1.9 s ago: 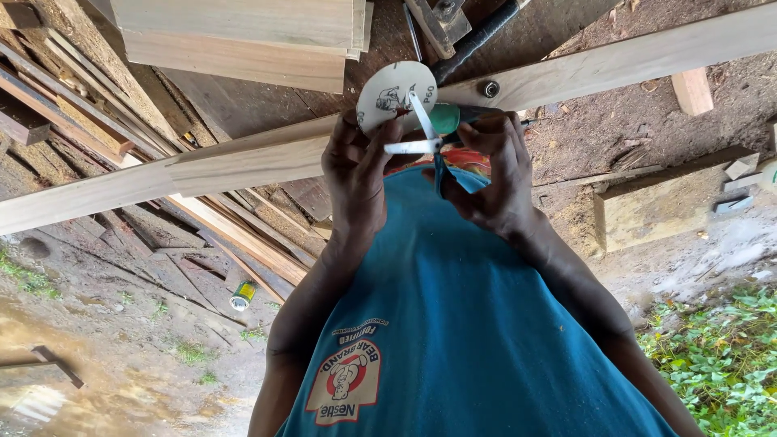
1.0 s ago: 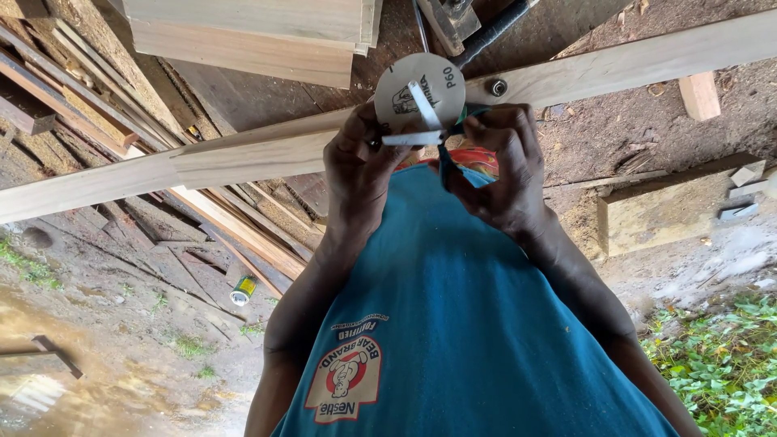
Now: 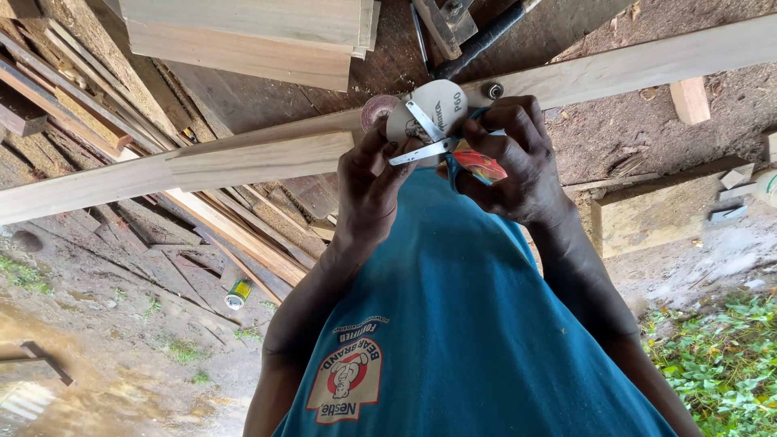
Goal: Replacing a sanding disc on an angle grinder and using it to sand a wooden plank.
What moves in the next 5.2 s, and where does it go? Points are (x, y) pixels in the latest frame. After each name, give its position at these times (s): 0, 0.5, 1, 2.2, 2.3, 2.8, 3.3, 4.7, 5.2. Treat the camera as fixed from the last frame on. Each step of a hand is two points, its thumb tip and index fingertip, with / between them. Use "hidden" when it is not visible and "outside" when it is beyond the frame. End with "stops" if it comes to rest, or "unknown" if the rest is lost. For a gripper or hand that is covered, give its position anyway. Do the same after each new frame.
round P60 sanding disc: (427, 114) (425, 118) (417, 108) (412, 107) (411, 108) (421, 113) (428, 109) (404, 105) (417, 106)
blue-handled scissors: (444, 144) (443, 148) (483, 113) (438, 136) (440, 145) (439, 141) (449, 142) (442, 125) (432, 134)
left hand: (419, 148)/(421, 136) (412, 149)/(412, 144) (421, 138)/(407, 128) (401, 128)/(402, 131) (400, 129)/(401, 137) (409, 140)/(409, 142) (419, 138)/(413, 133) (391, 122)/(395, 114) (403, 126)/(404, 126)
right hand: (456, 159)/(461, 130) (455, 166)/(460, 142) (466, 151)/(496, 98) (446, 152)/(451, 123) (449, 156)/(452, 128) (447, 162)/(446, 131) (450, 160)/(456, 134) (442, 156)/(462, 122) (434, 154)/(449, 129)

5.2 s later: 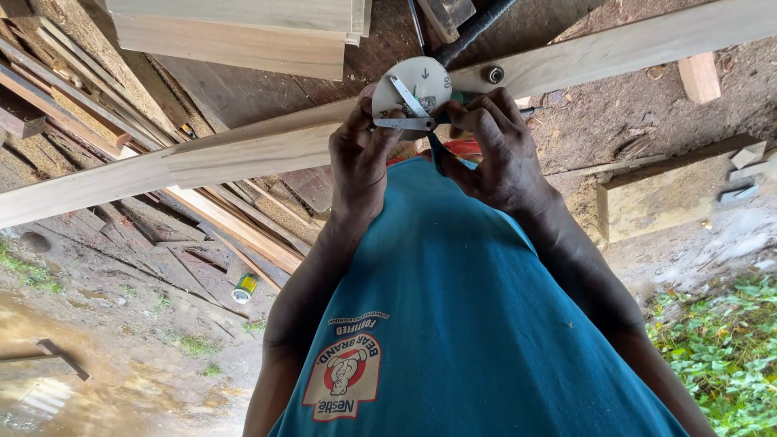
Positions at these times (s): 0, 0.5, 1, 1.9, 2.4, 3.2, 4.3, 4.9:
round P60 sanding disc: (412, 95) (414, 95) (415, 98) (389, 56) (295, 90) (373, 104) (379, 110) (382, 108)
blue-handled scissors: (429, 124) (430, 127) (431, 130) (427, 157) outside hidden hidden hidden
left hand: (398, 116)/(399, 116) (405, 120)/(403, 104) (406, 126)/(402, 110) (366, 81)/(381, 78) (297, 108)/(295, 97) (358, 107)/(349, 102) (364, 106)/(350, 99) (371, 109)/(360, 95)
right hand: (431, 144)/(446, 117) (435, 142)/(447, 124) (436, 143)/(449, 124) (409, 166)/(414, 147) outside (388, 91)/(385, 72) (392, 98)/(391, 79) (389, 104)/(389, 85)

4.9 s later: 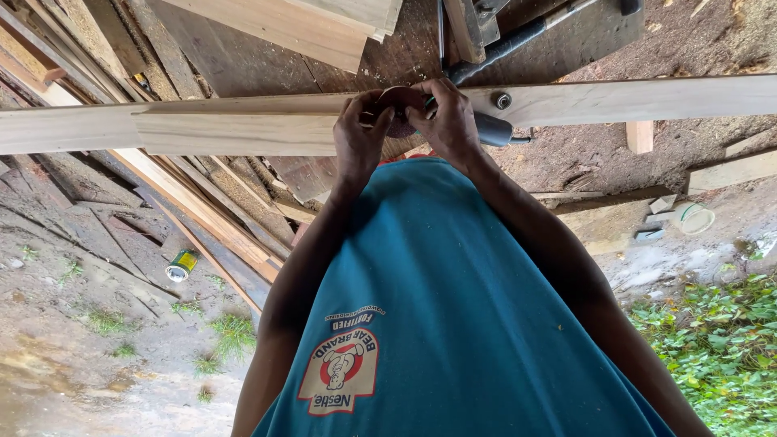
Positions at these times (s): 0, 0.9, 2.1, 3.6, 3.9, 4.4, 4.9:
left hand: (389, 109)/(380, 92) (392, 117)/(384, 103) (393, 119)/(382, 112) (389, 103)/(387, 95) (391, 103)/(383, 99) (383, 113)/(394, 95) (393, 105)/(394, 87)
right hand: (408, 107)/(413, 90) (398, 106)/(397, 87) (407, 121)/(421, 101) (408, 102)/(410, 96) (414, 103)/(409, 101) (404, 105)/(408, 96) (403, 117)/(417, 100)

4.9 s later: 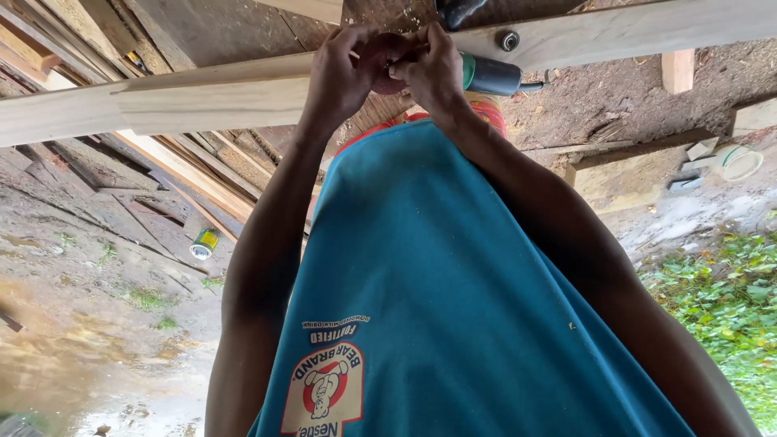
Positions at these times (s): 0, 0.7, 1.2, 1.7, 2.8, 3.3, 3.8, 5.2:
green angle grinder: (461, 73) (465, 65) (444, 69) (440, 76) (442, 81) (440, 79) (440, 78) (437, 71)
metal lock nut: (507, 40) (507, 40) (509, 43) (486, 39) (385, 66) stops
left hand: (379, 58)/(378, 37) (374, 71)/(367, 39) (378, 70)/(367, 44) (383, 71)/(359, 56) (372, 73)/(355, 59) (374, 74)/(358, 57) (372, 74)/(358, 57) (388, 71)/(366, 50)
right hand: (392, 72)/(406, 50) (398, 60)/(410, 42) (512, 51)/(507, 31) (480, 47)/(490, 22) (387, 72)/(383, 51) (384, 76)/(386, 53) (384, 74)/(385, 52) (386, 62)/(391, 43)

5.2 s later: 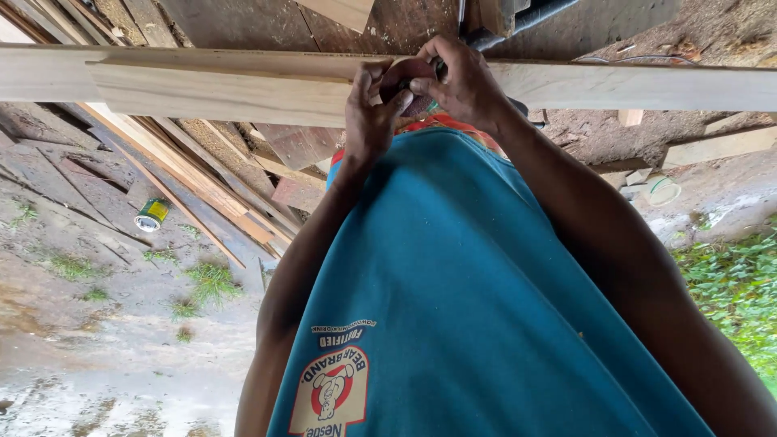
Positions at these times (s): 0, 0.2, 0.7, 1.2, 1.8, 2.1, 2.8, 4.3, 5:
round P60 sanding disc: (408, 87) (409, 91) (409, 92) (490, 200) (573, 287) (609, 284) (645, 234) (725, 280) (662, 231)
green angle grinder: (461, 103) (459, 102) (458, 99) (559, 226) (655, 303) (684, 304) (683, 280) (741, 322) (679, 281)
metal lock nut: (408, 86) (409, 89) (409, 94) (490, 203) hidden hidden hidden hidden hidden
left hand: (413, 93)/(395, 70) (412, 93)/(393, 77) (410, 95)/(388, 66) (500, 212)/(487, 135) (567, 294)/(582, 261) (599, 282)/(615, 254) (651, 243)/(699, 192) outside/(770, 258) (645, 234)/(670, 203)
right hand: (412, 84)/(420, 66) (413, 84)/(422, 68) (432, 117)/(440, 64) (578, 211)/(491, 141) (611, 303)/(651, 235) (651, 310)/(654, 249) (669, 261)/(668, 216) (704, 312)/(718, 263) (681, 271)/(689, 228)

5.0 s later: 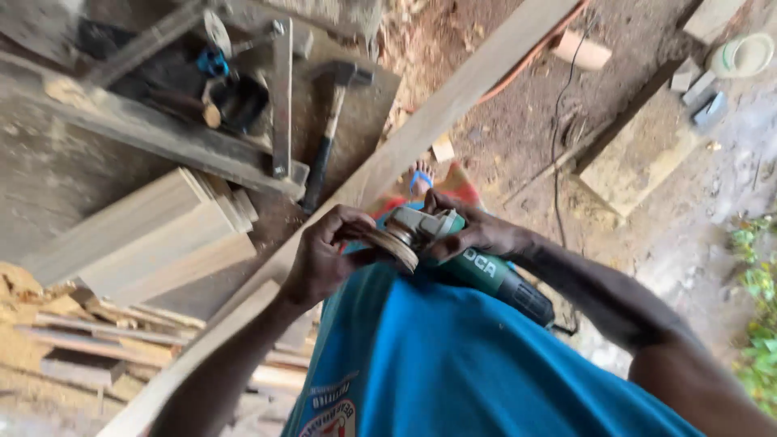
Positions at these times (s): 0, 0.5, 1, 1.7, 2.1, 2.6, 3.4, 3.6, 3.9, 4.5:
round P60 sanding disc: (387, 249) (395, 194) (348, 271) (365, 229) (373, 210) (346, 280) (341, 306) (350, 296) (330, 253) (354, 220)
green angle grinder: (467, 260) (463, 233) (429, 257) (449, 268) (444, 240) (428, 261) (399, 279) (407, 270) (398, 251) (416, 243)
metal lock nut: hidden (394, 196) hidden hidden (372, 213) hidden hidden hidden hidden hidden
left hand: (389, 256)/(376, 228) (373, 176)/(372, 176) (354, 229)/(355, 243) (343, 277)/(352, 276) (298, 156)/(346, 165) (303, 223)/(346, 246) (294, 231)/(339, 269) (264, 243)/(321, 269) (252, 229)/(291, 236) (297, 174)/(334, 202)
right hand: (432, 261)/(419, 224) (446, 189)/(425, 205) (413, 296)/(406, 237) (413, 280)/(403, 229) (424, 210)/(403, 221) (408, 291)/(381, 235) (417, 309)/(370, 272) (406, 242)/(409, 234) (400, 266)/(386, 206) (390, 214)/(383, 219)

